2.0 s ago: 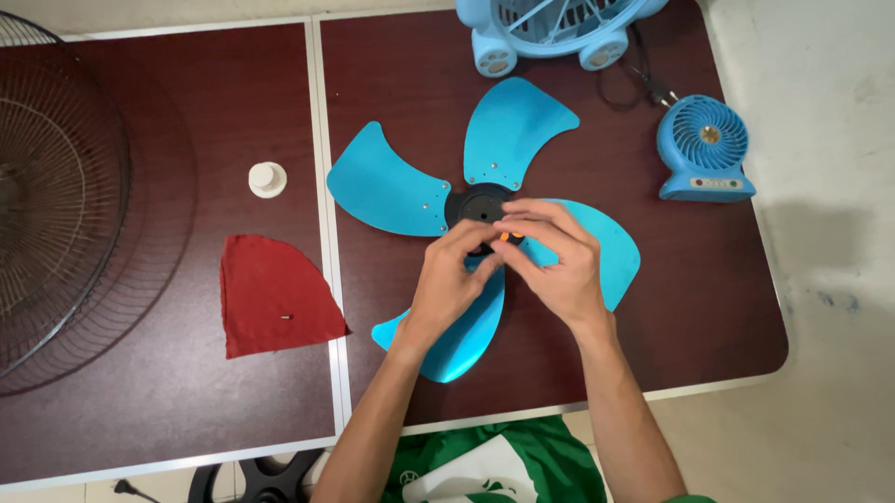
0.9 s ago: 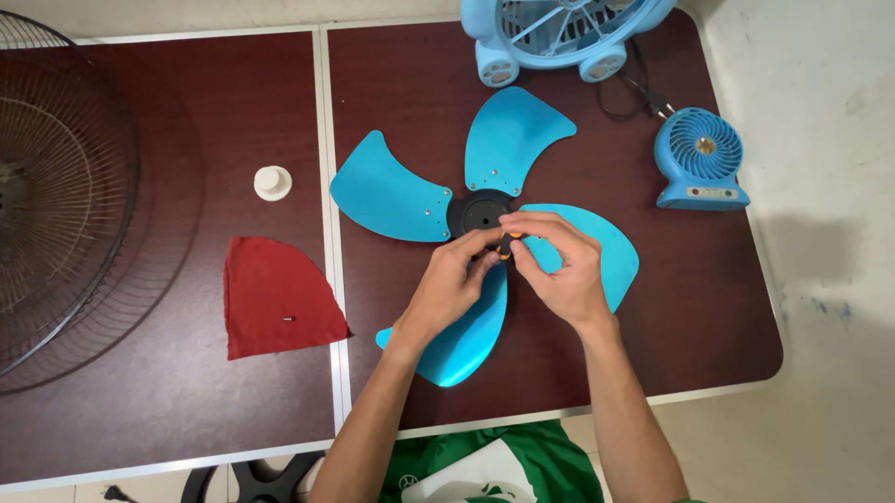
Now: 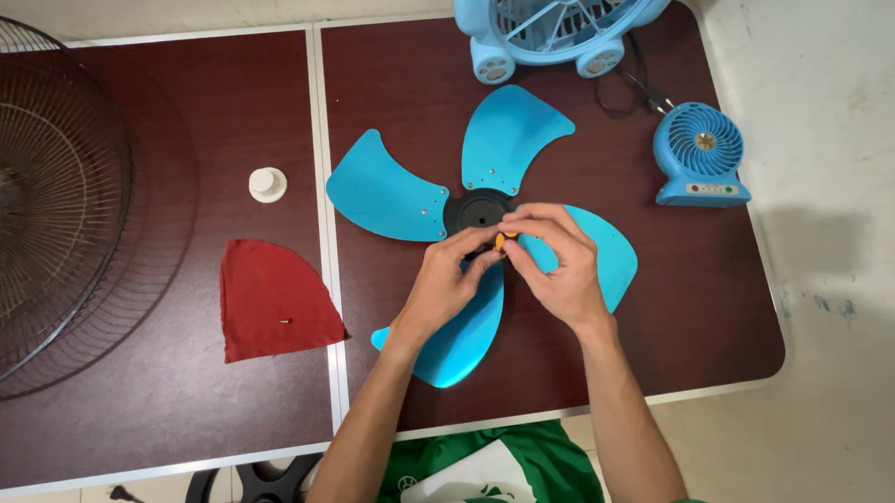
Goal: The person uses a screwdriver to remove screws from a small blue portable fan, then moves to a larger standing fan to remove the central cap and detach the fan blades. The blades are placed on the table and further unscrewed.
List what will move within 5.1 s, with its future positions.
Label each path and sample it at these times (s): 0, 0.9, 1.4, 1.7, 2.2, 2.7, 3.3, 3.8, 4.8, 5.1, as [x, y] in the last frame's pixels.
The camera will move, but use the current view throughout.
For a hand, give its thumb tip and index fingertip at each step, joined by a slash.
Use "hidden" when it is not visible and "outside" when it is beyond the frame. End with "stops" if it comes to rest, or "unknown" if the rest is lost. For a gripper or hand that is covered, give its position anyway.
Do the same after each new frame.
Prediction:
orange and black screwdriver: [505, 240] [511, 244] [502, 242] [506, 247] [505, 242] [504, 244] [505, 245] [502, 249] [487, 250] [469, 260]
small metal screw: hidden hidden hidden hidden hidden hidden hidden hidden [421, 268] [358, 277]
left hand: [501, 255]/[506, 227] [500, 258]/[504, 232] [498, 260]/[500, 231] [506, 268]/[499, 237] [502, 264]/[500, 234] [498, 261]/[503, 229] [499, 265]/[499, 233] [488, 272]/[489, 252] [422, 268]/[423, 260] [367, 282]/[361, 275]
right hand: [507, 244]/[507, 226] [507, 244]/[507, 222] [507, 247]/[505, 223] [505, 249]/[505, 228] [509, 246]/[507, 222] [511, 250]/[506, 225] [500, 256]/[503, 232] [498, 251]/[502, 229] [505, 254]/[523, 233] [485, 262]/[499, 241]

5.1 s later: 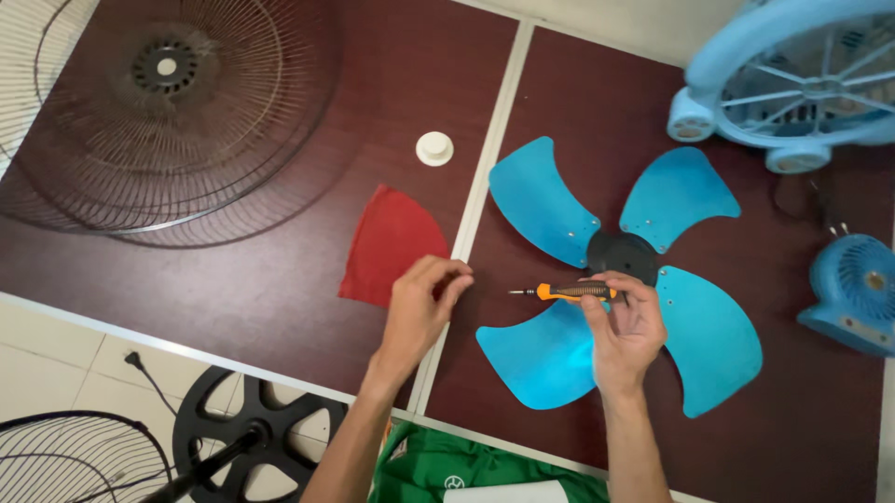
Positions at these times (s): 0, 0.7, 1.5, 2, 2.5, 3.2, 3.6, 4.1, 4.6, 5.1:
orange and black screwdriver: [569, 292] [581, 288] [609, 287] [606, 286] [601, 285] [590, 283] stops
small metal screw: [471, 272] [454, 264] [435, 255] stops
left hand: [468, 279]/[464, 270] [427, 271]/[420, 257] [561, 297]/[562, 276] [563, 303]/[566, 283] stops
right hand: [584, 299]/[608, 284] [601, 294]/[620, 276] [613, 289]/[631, 272] [606, 285]/[624, 268] [591, 291]/[609, 272] [577, 283]/[596, 265] [580, 285]/[584, 270] [586, 280]/[601, 261] [576, 284]/[586, 265] [577, 278]/[586, 261]

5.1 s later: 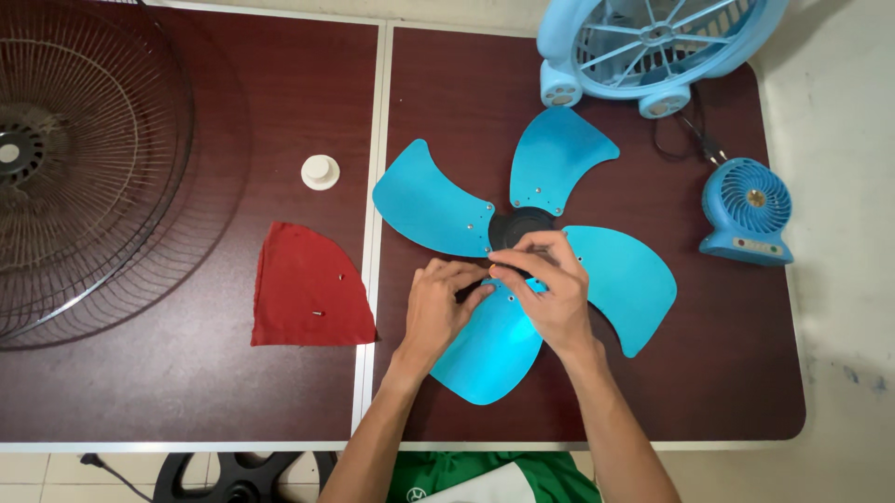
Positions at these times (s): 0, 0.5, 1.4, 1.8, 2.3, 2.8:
left hand: [491, 290]/[487, 273] [491, 288]/[487, 270] [487, 280]/[490, 262] [491, 275]/[496, 254] [492, 276]/[494, 255] [486, 285]/[491, 258]
right hand: [492, 268]/[493, 250] [490, 273]/[492, 253] [504, 267]/[503, 248] [502, 267]/[509, 244] [502, 266]/[507, 253] [514, 263]/[513, 239]

